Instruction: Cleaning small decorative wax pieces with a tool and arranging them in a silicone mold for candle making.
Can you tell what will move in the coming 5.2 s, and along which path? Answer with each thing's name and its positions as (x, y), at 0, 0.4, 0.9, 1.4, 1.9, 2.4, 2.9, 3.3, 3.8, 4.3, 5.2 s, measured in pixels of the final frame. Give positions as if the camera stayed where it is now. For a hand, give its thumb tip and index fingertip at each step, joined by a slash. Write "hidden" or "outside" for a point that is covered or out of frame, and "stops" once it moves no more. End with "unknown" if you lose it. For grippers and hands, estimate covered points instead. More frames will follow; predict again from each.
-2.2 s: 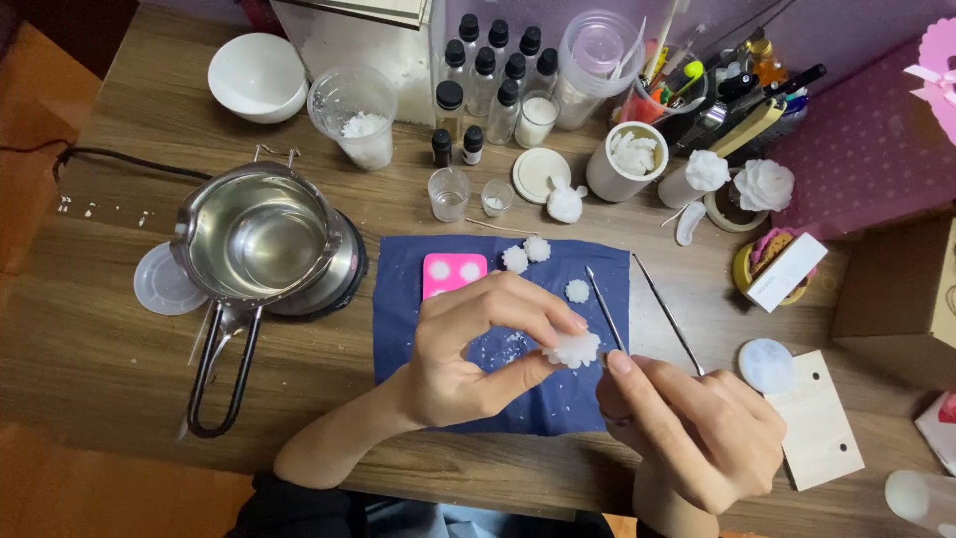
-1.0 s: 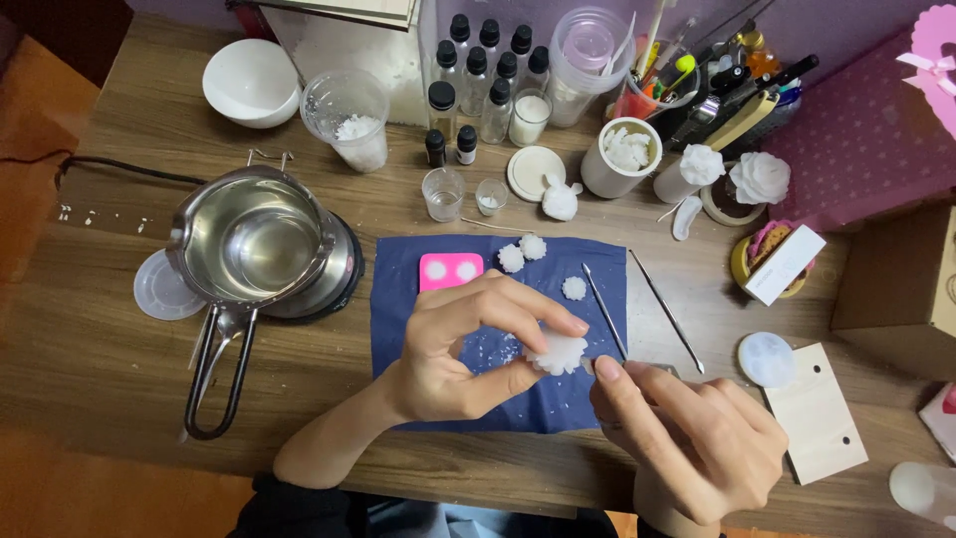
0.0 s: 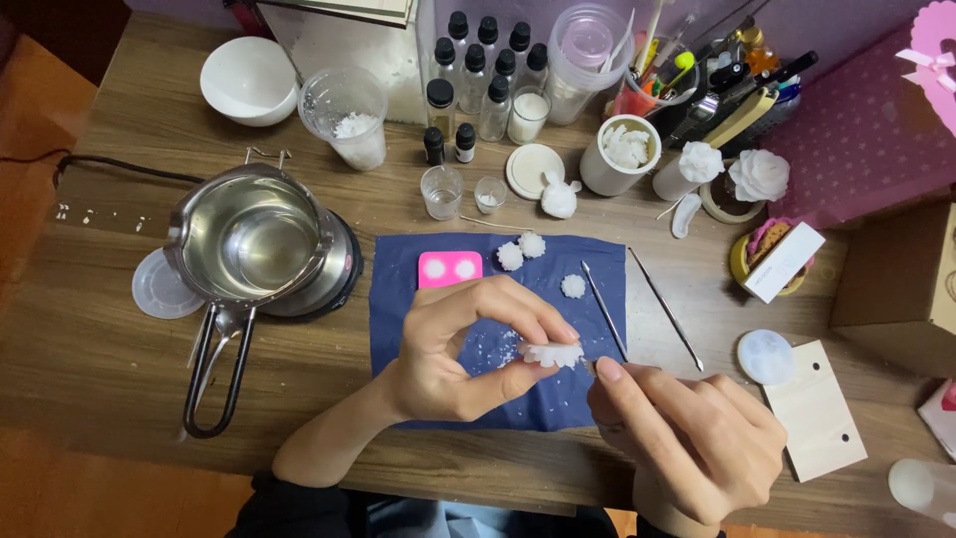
white wax flower: (553, 354) (554, 356) (555, 355) (557, 367) (558, 370) (559, 364) (559, 364) (574, 356) (573, 358) (571, 354) (566, 349)
flat metal craft blade: (612, 368) (614, 370) (608, 379) (612, 379) (626, 378) (634, 376) (614, 391) (605, 365) (604, 369) (599, 362) (618, 362)
left hand: (556, 359)/(541, 343) (559, 362)/(556, 344) (560, 367)/(559, 345) (556, 370)/(557, 357) (558, 368)/(561, 364) (561, 379)/(560, 354) (555, 372)/(568, 344) (570, 365)/(579, 332) (568, 366)/(579, 333) (568, 364)/(575, 330) (562, 359)/(572, 325)
right hand: (606, 375)/(608, 367) (604, 378)/(609, 368) (610, 391)/(611, 380) (610, 391)/(611, 380) (608, 389)/(609, 377) (615, 384)/(613, 380) (652, 369)/(619, 377) (617, 365)/(611, 358) (612, 362)/(609, 363) (613, 357)/(603, 356) (623, 360)/(619, 347)

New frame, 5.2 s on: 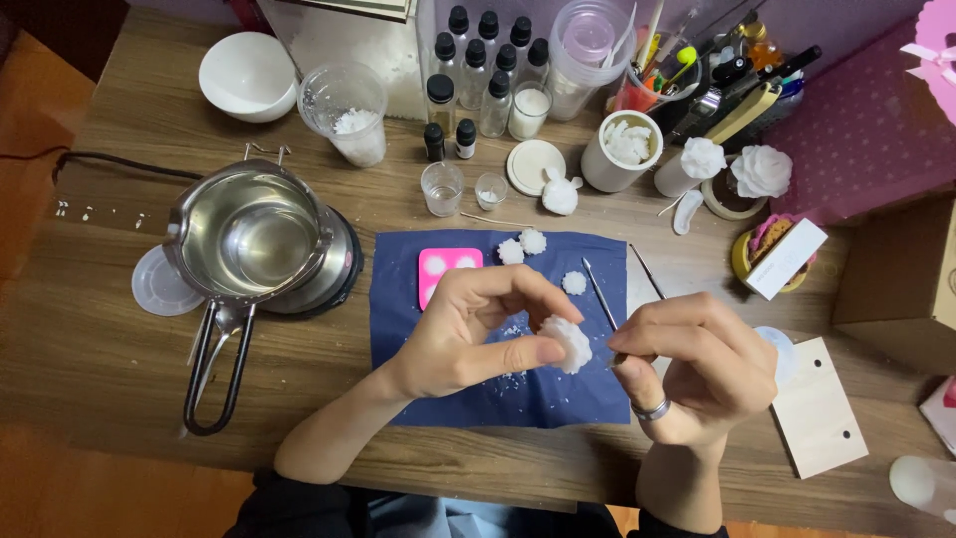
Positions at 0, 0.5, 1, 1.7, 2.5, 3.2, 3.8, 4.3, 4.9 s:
white wax flower: (566, 344) (574, 346) (578, 356) (576, 354) (572, 352) (559, 338) (562, 363) (565, 375) (575, 373)
left hand: (562, 354)/(572, 320) (570, 354)/(580, 316) (572, 362)/(585, 325) (573, 361)/(583, 324) (579, 364)/(585, 324) (559, 349)/(566, 316) (563, 368)/(562, 347) (561, 379)/(567, 350) (570, 378)/(581, 348)
right hand: (623, 355)/(619, 342) (627, 345)/(622, 339) (626, 351)/(618, 344) (634, 348)/(608, 348) (589, 351)/(592, 367) (634, 353)/(616, 350) (612, 382)/(617, 366) (600, 392)/(606, 372) (599, 376)/(609, 371)

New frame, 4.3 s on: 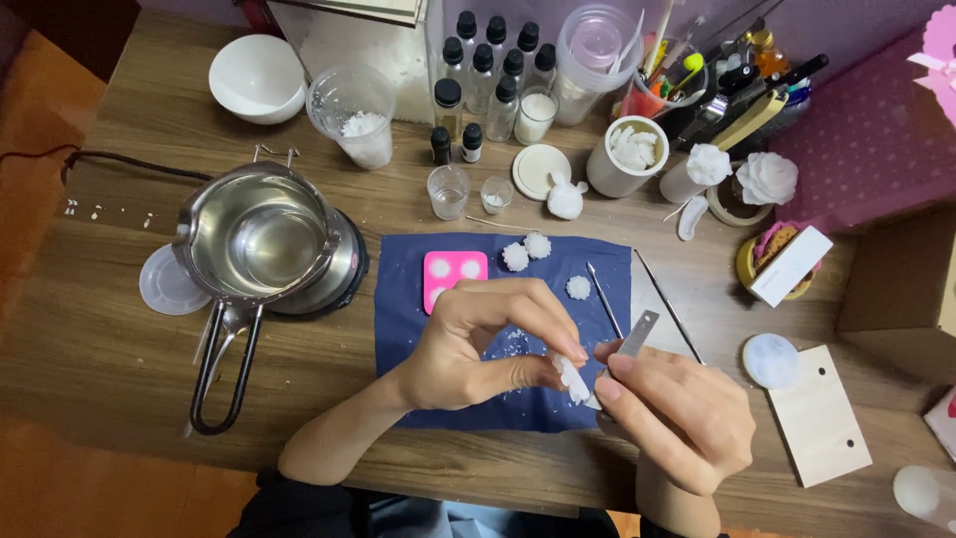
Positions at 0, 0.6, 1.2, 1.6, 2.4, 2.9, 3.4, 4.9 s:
white wax flower: (572, 380) (582, 378) (579, 371) (556, 349) (549, 322) (561, 335) (567, 329) (572, 328)
flat metal craft blade: (624, 354) (625, 344) (649, 347) (635, 337) (613, 344) (618, 334) (626, 347) (610, 340)
left hand: (568, 383)/(574, 355) (576, 382)/(588, 353) (576, 384)/(586, 359) (563, 359)/(570, 352) (562, 336)/(567, 326) (570, 346)/(576, 329) (570, 342)/(586, 313) (572, 334)/(590, 307)
right hand: (605, 397)/(613, 377) (605, 381)/(615, 376) (630, 403)/(640, 366) (636, 380)/(625, 357) (628, 332)/(620, 330) (651, 348)/(602, 343) (646, 380)/(640, 370) (643, 335)/(616, 320)

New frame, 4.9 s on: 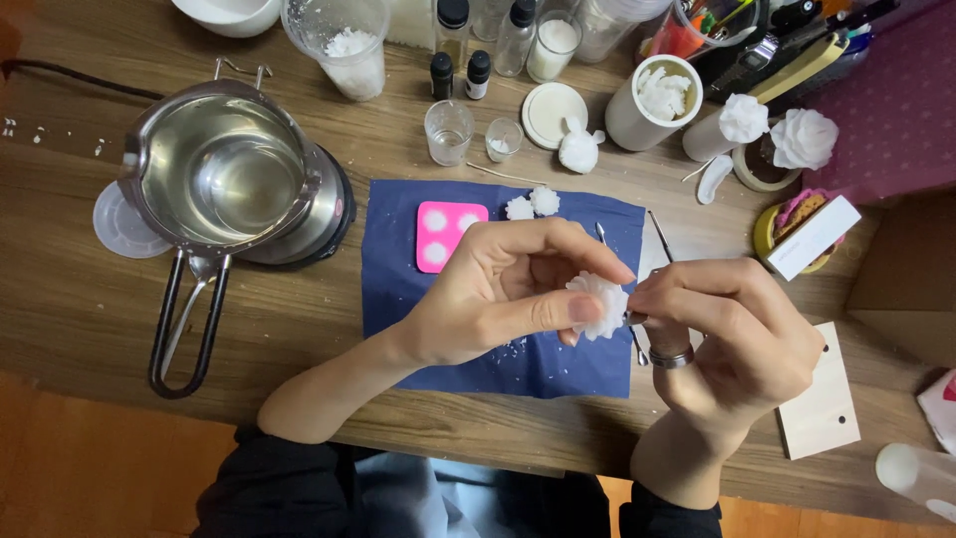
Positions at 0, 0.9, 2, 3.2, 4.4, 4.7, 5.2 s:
white wax flower: (599, 305) (603, 306) (603, 332) (584, 294) (601, 314) stops
left hand: (599, 313)/(621, 280) (601, 315)/(622, 278) (604, 344)/(614, 299) (585, 306)/(593, 270) (599, 317)/(622, 286) stops
right hand: (672, 313)/(645, 296) (680, 313)/(635, 297) (623, 351)/(606, 349) (659, 306)/(643, 308) (653, 311)/(644, 308) (635, 309)/(630, 306) (636, 293)/(626, 316)

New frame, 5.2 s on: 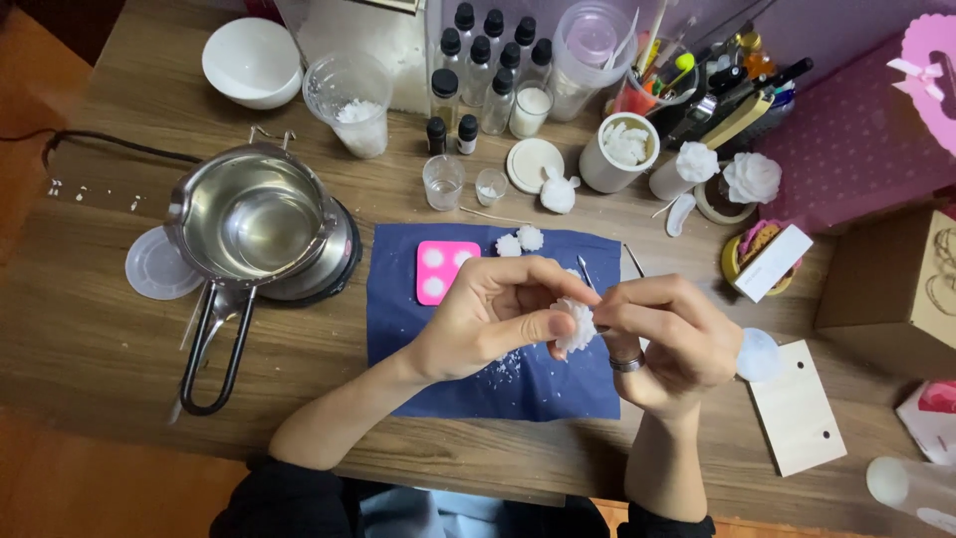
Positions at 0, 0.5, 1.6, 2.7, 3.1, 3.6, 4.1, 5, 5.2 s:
white wax flower: (574, 324) (474, 303) (430, 379) (440, 415) (453, 422) (460, 409) (489, 330) (549, 326) (550, 329)
flat metal craft blade: (602, 329) (608, 298) (533, 358) (530, 451) (538, 411) (550, 354) (564, 287) (594, 329) (603, 314)
left hand: (574, 326)/(591, 300) (476, 298)/(481, 286) (432, 377)/(432, 363) (446, 417)/(452, 405) (459, 418)/(461, 417) (463, 404)/(467, 404) (486, 329)/(492, 327) (545, 325)/(553, 306) (545, 327)/(552, 308)
right hand: (601, 301)/(596, 322) (622, 293)/(618, 318) (531, 339)/(531, 343) (504, 450)/(512, 450) (645, 247)/(643, 251) (703, 178)/(692, 191) (563, 286)/(570, 301) (602, 328)/(604, 320) (606, 339)/(606, 326)

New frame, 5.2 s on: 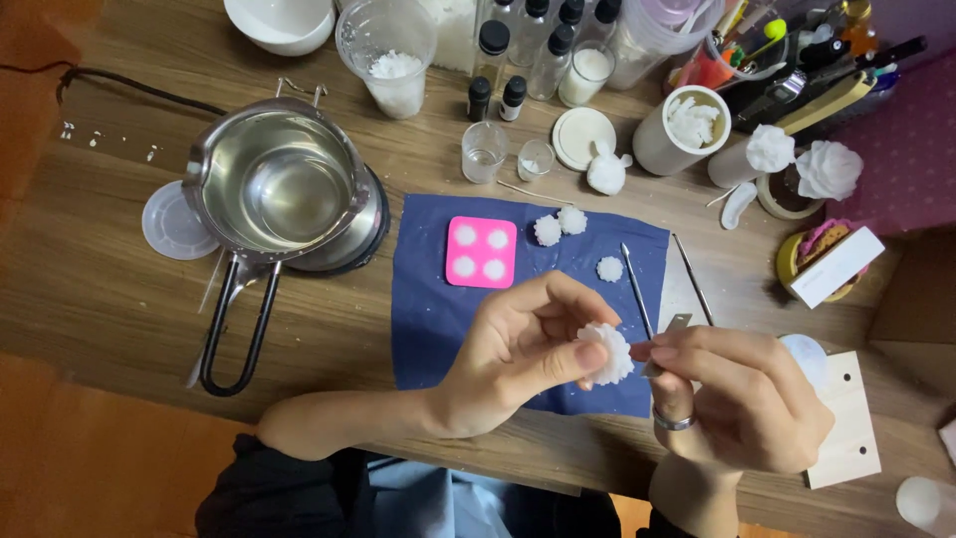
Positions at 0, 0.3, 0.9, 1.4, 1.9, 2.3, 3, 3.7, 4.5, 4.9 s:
white wax flower: (605, 353) (612, 365) (615, 370) (614, 373) (613, 360) (613, 354) (615, 345) (615, 349) (607, 342) (603, 335)
flat metal craft blade: (666, 341) (660, 346) (672, 350) (645, 383) hidden hidden hidden (645, 327) hidden hidden
left hand: (601, 352)/(607, 328) (606, 362)/(613, 341) (609, 369)/(615, 347) (609, 372)/(616, 349) (608, 365)/(611, 331) (612, 359)/(621, 326) (610, 336)/(624, 318) (615, 344)/(625, 330) (609, 339)/(616, 326) (607, 328)/(610, 315)
right hand: (670, 372)/(667, 352) (663, 376)/(661, 356) (680, 375)/(675, 358) (672, 362)/(652, 359) (644, 377)/(623, 369) (632, 368)/(623, 364) (624, 352)/(628, 351) (671, 331)/(644, 338) (676, 344)/(628, 342) (604, 338)/(612, 355)

